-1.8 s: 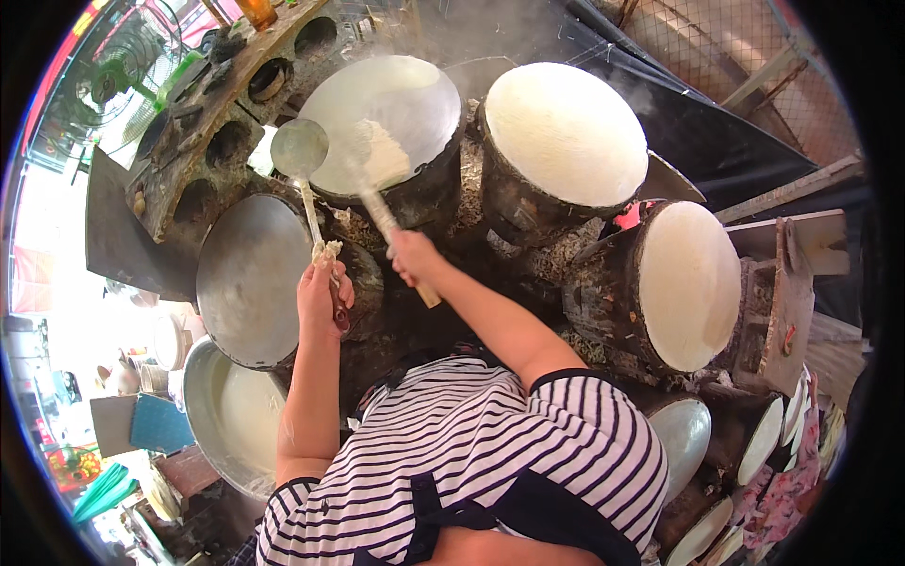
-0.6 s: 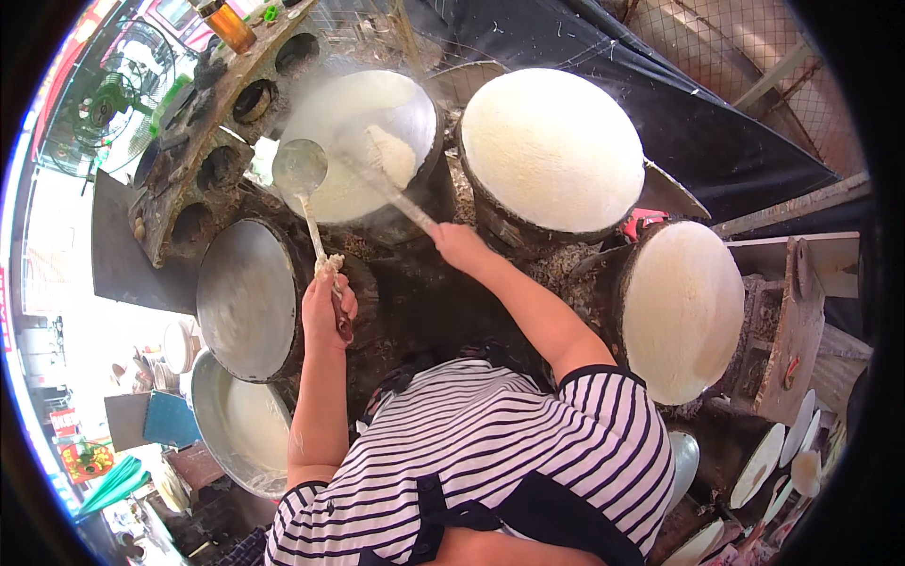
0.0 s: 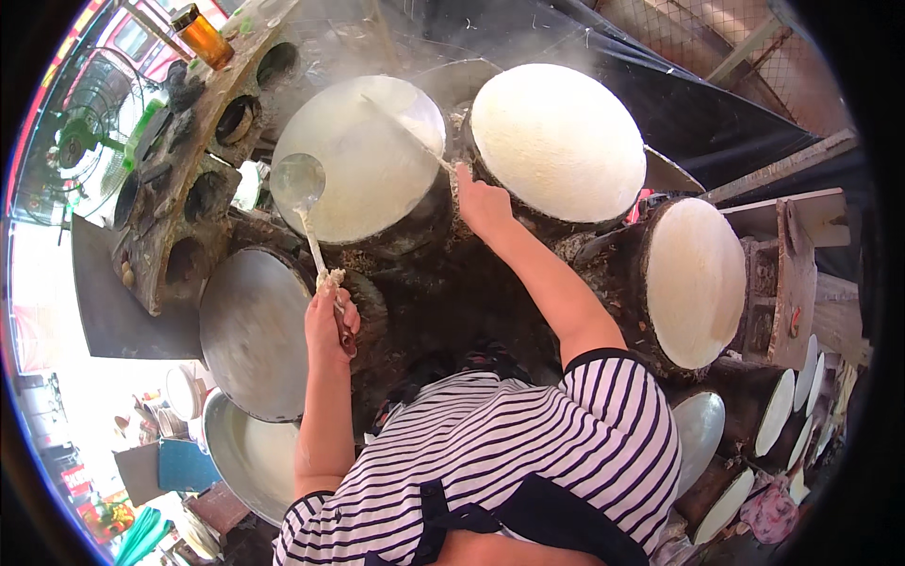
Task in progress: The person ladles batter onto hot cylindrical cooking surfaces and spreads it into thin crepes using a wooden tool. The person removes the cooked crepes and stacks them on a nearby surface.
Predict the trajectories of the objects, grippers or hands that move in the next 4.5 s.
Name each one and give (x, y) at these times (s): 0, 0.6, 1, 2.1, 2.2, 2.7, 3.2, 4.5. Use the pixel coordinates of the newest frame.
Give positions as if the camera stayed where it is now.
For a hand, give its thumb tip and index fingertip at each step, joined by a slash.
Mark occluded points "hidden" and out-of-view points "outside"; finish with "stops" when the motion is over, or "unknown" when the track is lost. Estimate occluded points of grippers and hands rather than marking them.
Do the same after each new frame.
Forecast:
metal ladle: (310, 235) (300, 241) (310, 227) (302, 219) (295, 215) (294, 204) (314, 212) (235, 487)
long flat wooden spreader: (424, 146) (432, 115) (434, 112) (413, 145) (406, 135) (372, 154) (356, 245) (378, 148)
left hand: (327, 283)/(339, 285) (316, 293)/(327, 291) (324, 279)/(336, 275) (318, 264)/(328, 271) (313, 261)/(323, 268) (321, 237)/(322, 239) (334, 240)/(338, 241) (242, 504)/(241, 488)
right hand: (467, 197)/(465, 179) (440, 135)/(439, 108) (451, 171)/(449, 144) (441, 181)/(433, 159) (445, 179)/(436, 157) (431, 183)/(417, 163) (359, 266)/(357, 244) (409, 180)/(405, 166)

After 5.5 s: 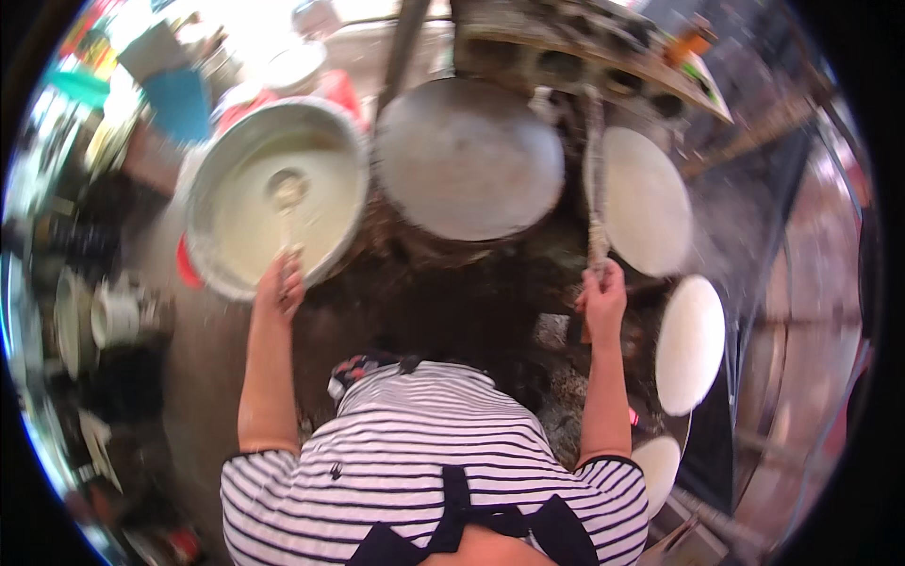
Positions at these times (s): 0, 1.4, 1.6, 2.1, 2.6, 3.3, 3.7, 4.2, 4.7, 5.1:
metal ladle: (287, 226) (208, 175) (196, 161) (425, 120) (507, 155) (479, 126) (462, 105) (429, 112) (361, 117) (337, 140)
long flat wooden spreader: (597, 212) (301, 116) (343, 91) (543, 199) (537, 219) (539, 190) (533, 170) (504, 155) (483, 151) (480, 142)
left hand: (283, 253)/(292, 260) (208, 215)/(217, 222) (193, 204)/(204, 214) (383, 143)/(394, 162) (488, 195)/(479, 187) (455, 170)/(449, 154) (443, 165)/(434, 144) (433, 170)/(429, 168) (369, 175)/(370, 184) (348, 192)/(352, 198)
right hand: (587, 278)/(600, 263) (375, 130)/(353, 123) (431, 113)/(402, 94) (531, 251)/(527, 252) (517, 270)/(517, 264) (514, 243)/(519, 233) (509, 226)/(513, 219) (502, 200)/(504, 193) (486, 206)/(489, 198) (485, 189)/(485, 184)

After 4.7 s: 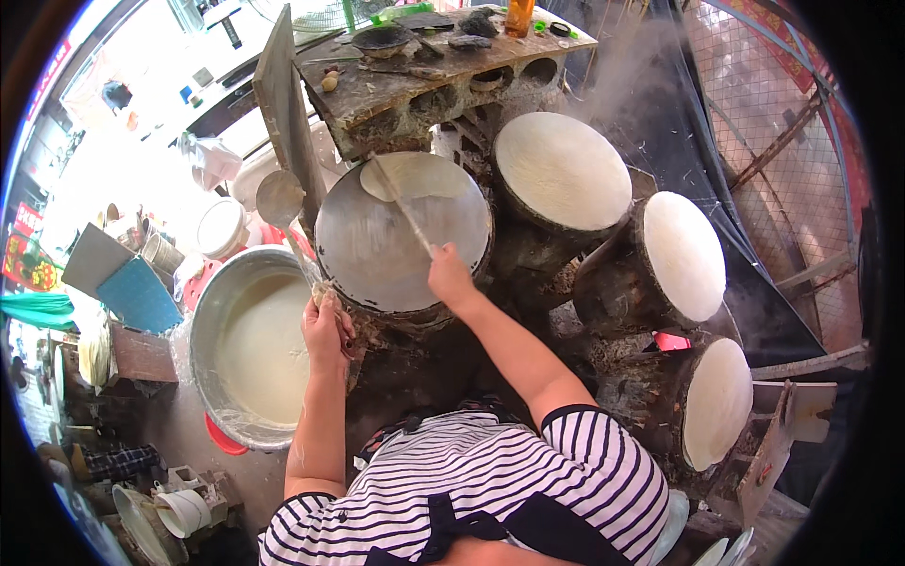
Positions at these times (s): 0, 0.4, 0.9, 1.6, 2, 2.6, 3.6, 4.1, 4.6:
metal ladle: (297, 250) (289, 278) (287, 303) (286, 326) (280, 339) (287, 385) (277, 399) (292, 392) (309, 385)
long flat wooden spreader: (410, 218) (403, 212) (403, 216) (397, 231) (390, 229) (397, 237) (351, 320) (372, 330) (425, 323)
left hand: (329, 294)/(334, 300) (321, 316)/(326, 318) (323, 334)/(328, 335) (326, 353)/(333, 356) (316, 361)/(322, 361) (321, 402)/(327, 400) (298, 420)/(304, 426) (311, 411)/(317, 413) (327, 403)/(331, 407)
right hand: (438, 261)/(437, 253) (430, 248)/(427, 243) (434, 237)/(428, 231) (450, 231)/(436, 230) (446, 216)/(433, 218) (457, 212)/(442, 213) (363, 345)/(359, 358) (389, 348)/(387, 364) (436, 338)/(432, 357)

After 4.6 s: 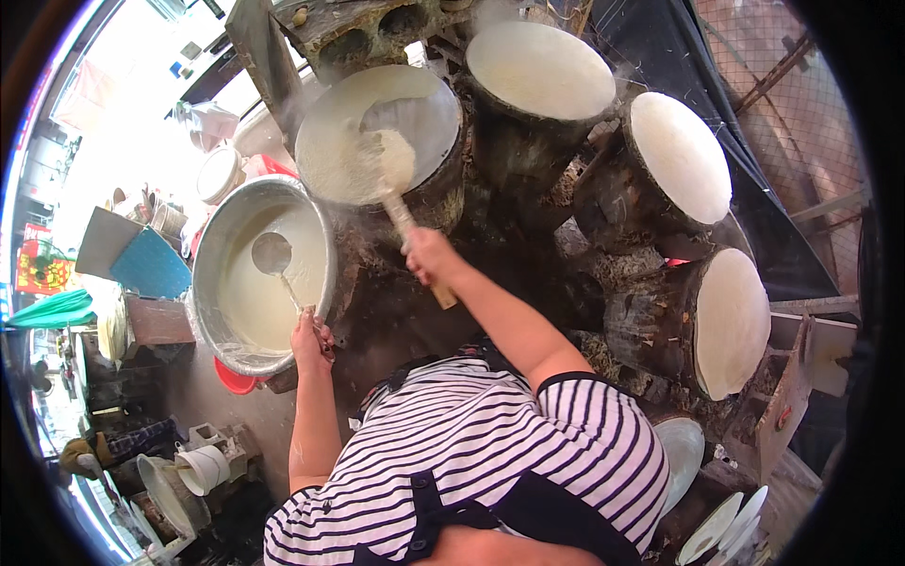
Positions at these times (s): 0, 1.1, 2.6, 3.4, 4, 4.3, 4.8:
metal ladle: (290, 290) (301, 277) (296, 284) (288, 259) (329, 170) (347, 169) (286, 163)
long flat wooden spreader: (399, 215) (429, 187) (422, 108) (407, 131) (431, 138) (384, 205) (414, 155)
left hand: (307, 308)/(312, 312) (320, 292)/(326, 294) (311, 299)/(318, 300) (309, 282)/(316, 286) (343, 189)/(332, 185) (361, 200)/(351, 199) (268, 199)/(274, 204)
right hand: (411, 229)/(409, 250) (457, 201)/(463, 215) (463, 137)/(454, 121) (448, 158)/(436, 137) (455, 193)/(455, 171) (387, 231)/(390, 215) (450, 192)/(451, 174)

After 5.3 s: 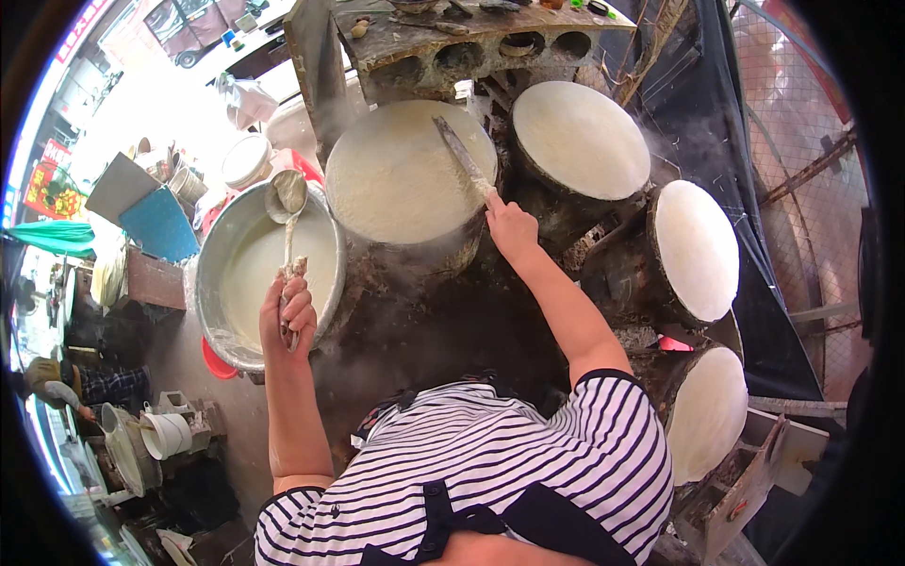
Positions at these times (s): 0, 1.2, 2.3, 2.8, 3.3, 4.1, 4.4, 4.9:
metal ladle: (288, 241) (300, 259) (302, 279) (306, 303) (283, 300) (278, 316) (291, 309) (293, 305)
long flat wooden spreader: (471, 168) (306, 271) (302, 289) (311, 306) (295, 316) (317, 300) (317, 290) (317, 306)
large round cooked crepe: (707, 413) (709, 422) outside outside outside stops
left hand: (279, 278)/(290, 276) (296, 279)/(305, 273) (294, 296)/(303, 292) (309, 311)/(313, 312) (276, 307)/(268, 312) (291, 332)/(295, 342) (307, 328)/(307, 337) (296, 314)/(292, 319)
right hand: (485, 221)/(485, 201) (659, 442)/(674, 438) outside outside outside (340, 322)/(346, 320) (341, 305)/(348, 308) (345, 324)/(349, 322)

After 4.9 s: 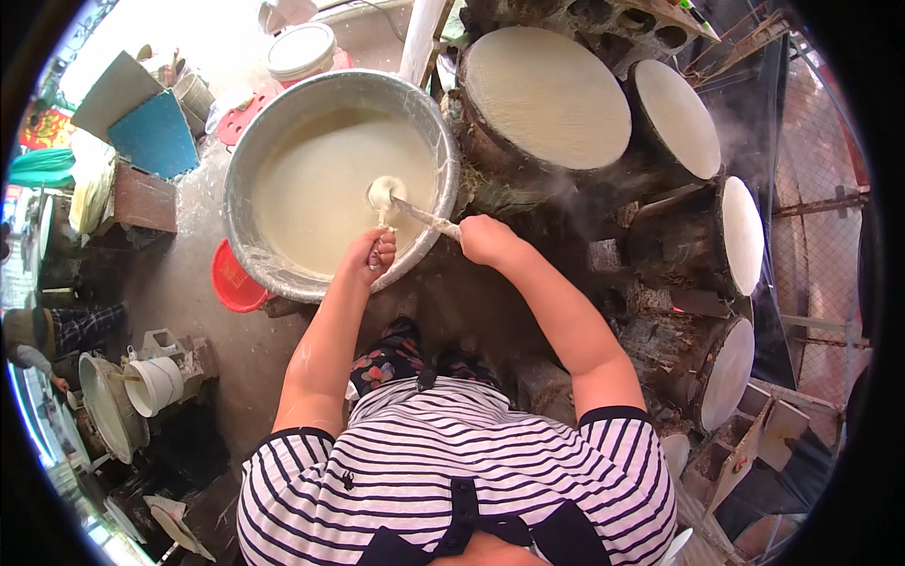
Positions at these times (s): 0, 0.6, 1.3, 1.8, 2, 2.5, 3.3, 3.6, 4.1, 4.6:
metal ladle: (383, 216) (285, 173) (660, 325) (675, 518) (640, 524) (632, 505) (662, 497) (674, 492) (687, 476) (698, 462)
long flat wooden spreader: (430, 219) (441, 140) (656, 385) (571, 523) (567, 512) (587, 499) (622, 505) (627, 503) (638, 495) (637, 492)
left hand: (386, 228)/(381, 234) (288, 217)/(299, 225) (607, 331)/(595, 339) (673, 504)/(669, 507) (634, 511)/(632, 507) (632, 480)/(633, 479) (649, 471)/(655, 472) (656, 473)/(659, 472) (669, 465)/(666, 464) (678, 455)/(676, 452)
right hand: (471, 243)/(469, 242) (557, 200)/(543, 174) (609, 405)/(605, 397) (548, 507)/(547, 502) (550, 492)/(550, 487) (577, 474)/(577, 476) (601, 485)/(600, 490) (609, 486)/(607, 488) (618, 484)/(617, 485) (619, 483)/(618, 486)

